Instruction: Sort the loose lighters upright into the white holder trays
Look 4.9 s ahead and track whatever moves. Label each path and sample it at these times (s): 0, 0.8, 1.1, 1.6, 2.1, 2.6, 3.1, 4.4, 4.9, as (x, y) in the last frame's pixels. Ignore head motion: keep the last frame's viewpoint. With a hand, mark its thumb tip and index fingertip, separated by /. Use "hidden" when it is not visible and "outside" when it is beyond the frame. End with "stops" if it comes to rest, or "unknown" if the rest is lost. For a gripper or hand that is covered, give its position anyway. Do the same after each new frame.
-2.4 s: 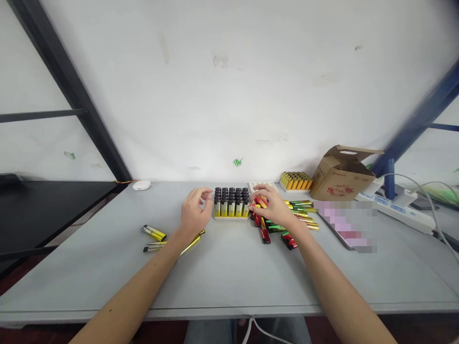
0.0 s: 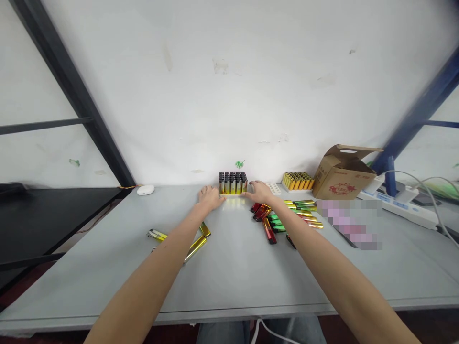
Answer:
white holder tray: (271, 188) (263, 181) (242, 198) (231, 212) (235, 213) (233, 216) (234, 209) (238, 208) (238, 208)
yellow and silver lighter: (195, 248) (195, 248) (195, 248) (195, 248) (195, 248) (195, 248) (195, 248) (209, 242) (252, 195)
left hand: (225, 197)/(218, 194) (223, 208)/(220, 204) (219, 203)/(220, 201) (221, 209)/(220, 209) (229, 227)/(226, 205) (227, 222)/(224, 205) (227, 216)/(223, 203) (200, 201)/(204, 204) (220, 202)/(223, 202)
right hand: (245, 192)/(250, 184) (257, 186)/(271, 178) (242, 209)/(249, 191) (232, 211)/(238, 204) (243, 218)/(241, 205) (244, 224)/(241, 212) (266, 202)/(261, 197) (218, 240)/(210, 238) (248, 189)/(245, 190)

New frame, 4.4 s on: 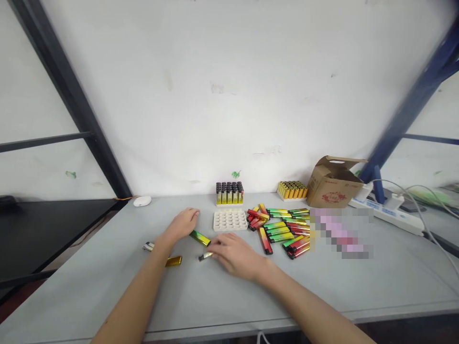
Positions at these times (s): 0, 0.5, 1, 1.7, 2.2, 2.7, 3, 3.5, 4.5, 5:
yellow and silver lighter: (207, 255) (249, 206) (249, 208) (252, 211) (251, 211) (243, 209) (231, 215) (214, 208) (217, 210) (217, 210)
green and yellow lighter: (200, 237) (200, 237) (200, 237) (200, 237) (200, 237) (200, 237) (200, 237) (200, 237) (200, 237) (215, 245)
left hand: (199, 213)/(202, 215) (218, 214)/(221, 213) (227, 224)/(230, 224) (229, 226)/(232, 224) (230, 226)/(232, 225) (231, 221)/(234, 216) (232, 219)/(232, 221) (216, 210)/(216, 210) (195, 206)/(199, 202) (200, 207)/(203, 205)
right hand: (216, 253)/(209, 251) (245, 200)/(242, 201) (243, 204)/(239, 204) (251, 202)/(253, 214) (248, 202)/(251, 213) (244, 203)/(240, 206) (232, 214)/(231, 210) (231, 237)/(225, 229) (211, 259)/(203, 244) (218, 250)/(212, 243)

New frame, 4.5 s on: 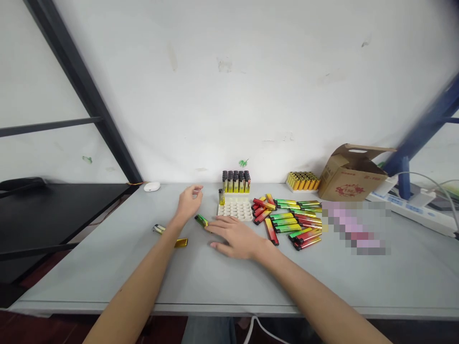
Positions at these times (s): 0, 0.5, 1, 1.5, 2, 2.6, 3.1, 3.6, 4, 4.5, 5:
green and yellow lighter: (203, 222) (217, 230) (236, 200) (217, 196) (210, 196) (202, 194) (212, 207) stops
yellow and silver lighter: (176, 244) (176, 244) (176, 244) (176, 244) (176, 244) (176, 244) (176, 244) (200, 221) (203, 212) (203, 211) (206, 195)
left hand: (200, 193)/(204, 189) (205, 194)/(208, 192) (227, 200)/(229, 199) (231, 197)/(228, 197) (221, 192)/(223, 195) (210, 191)/(212, 194) (201, 203)/(197, 209) (202, 215)/(202, 203) (191, 186)/(198, 184) (206, 214)/(198, 204) (212, 197)/(212, 196)
right hand: (214, 244)/(206, 229) (221, 235)/(215, 229) (238, 202)/(240, 197) (244, 201)/(242, 197) (241, 213)/(241, 206) stops

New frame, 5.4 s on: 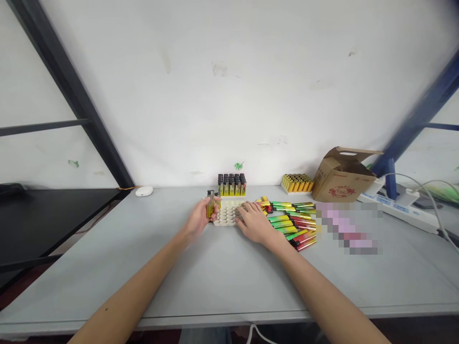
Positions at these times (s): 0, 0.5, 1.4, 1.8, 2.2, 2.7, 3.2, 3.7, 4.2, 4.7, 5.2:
yellow and silver lighter: (210, 204) (208, 208) (208, 208) (209, 209) (208, 209) (201, 200) (219, 205) stops
yellow and silver lighter: hidden hidden hidden hidden hidden hidden hidden hidden hidden (205, 207) (198, 201)
left hand: (211, 197)/(218, 201) (206, 195)/(209, 208) (207, 196)/(210, 210) (209, 200)/(210, 209) (207, 199)/(210, 209) (205, 192)/(207, 199) (224, 208)/(223, 202) (223, 206)/(223, 199) (225, 209)/(218, 186) (205, 203)/(206, 202) (198, 205)/(201, 202)
right hand: (237, 218)/(236, 212) (237, 218)/(236, 211) (237, 218)/(236, 212) (237, 218)/(236, 212) (237, 218)/(236, 213) (238, 220)/(230, 213) (237, 224)/(228, 218) (236, 224)/(228, 218) (236, 224)/(228, 218) (229, 222)/(227, 218) (228, 227)/(227, 219)

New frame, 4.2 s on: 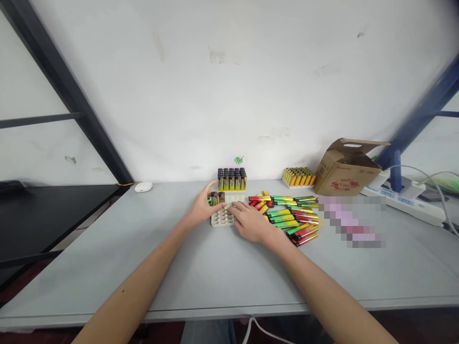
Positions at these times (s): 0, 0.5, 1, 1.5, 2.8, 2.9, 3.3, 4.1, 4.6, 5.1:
yellow and silver lighter: hidden (205, 202) (198, 195) (192, 189) (204, 199) (205, 199) (200, 197) (191, 185) (228, 182) (228, 197)
left hand: (225, 203)/(218, 181) (205, 198)/(206, 197) (198, 200)/(201, 197) (191, 182)/(199, 187) (204, 192)/(205, 197) (204, 192)/(205, 197) (200, 190)/(203, 196) (194, 177)/(199, 177) (233, 182)/(225, 167) (233, 196)/(229, 191)
right hand: (236, 218)/(228, 212) (229, 216)/(227, 213) (228, 221)/(227, 213) (227, 221)/(226, 213) (225, 223)/(226, 214) (225, 223)/(227, 214) (225, 223)/(227, 214) (227, 224)/(226, 213) (240, 208)/(238, 196) (240, 211)/(240, 199)

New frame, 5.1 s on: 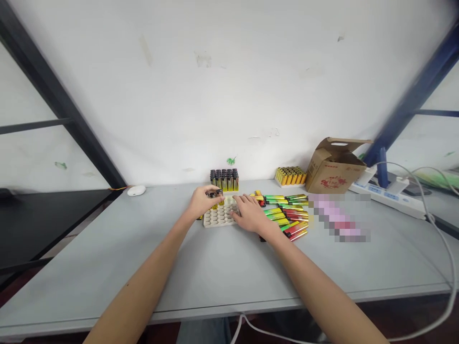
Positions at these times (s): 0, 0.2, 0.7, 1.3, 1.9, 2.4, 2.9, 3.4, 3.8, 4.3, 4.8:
red and gold lighter: (251, 198) (251, 198) (251, 198) (252, 198) (240, 199) (236, 200) stops
left hand: (225, 197)/(221, 192) (224, 199)/(220, 187) (223, 199)/(219, 191) (220, 200)/(212, 179) (214, 214)/(207, 203) (215, 223)/(213, 204) (212, 230)/(211, 204) (213, 228)/(212, 205) (213, 228)/(213, 204) (214, 229)/(216, 203) (198, 192)/(198, 192)
right hand: (232, 212)/(233, 199) (232, 212)/(233, 199) (274, 173)/(267, 177) (258, 198)/(255, 194) (246, 199)/(243, 197) (242, 201)/(239, 198) (235, 205)/(234, 200) (273, 173)/(266, 170) (295, 229)/(284, 223) (284, 200)/(283, 201) (268, 195)/(269, 194)

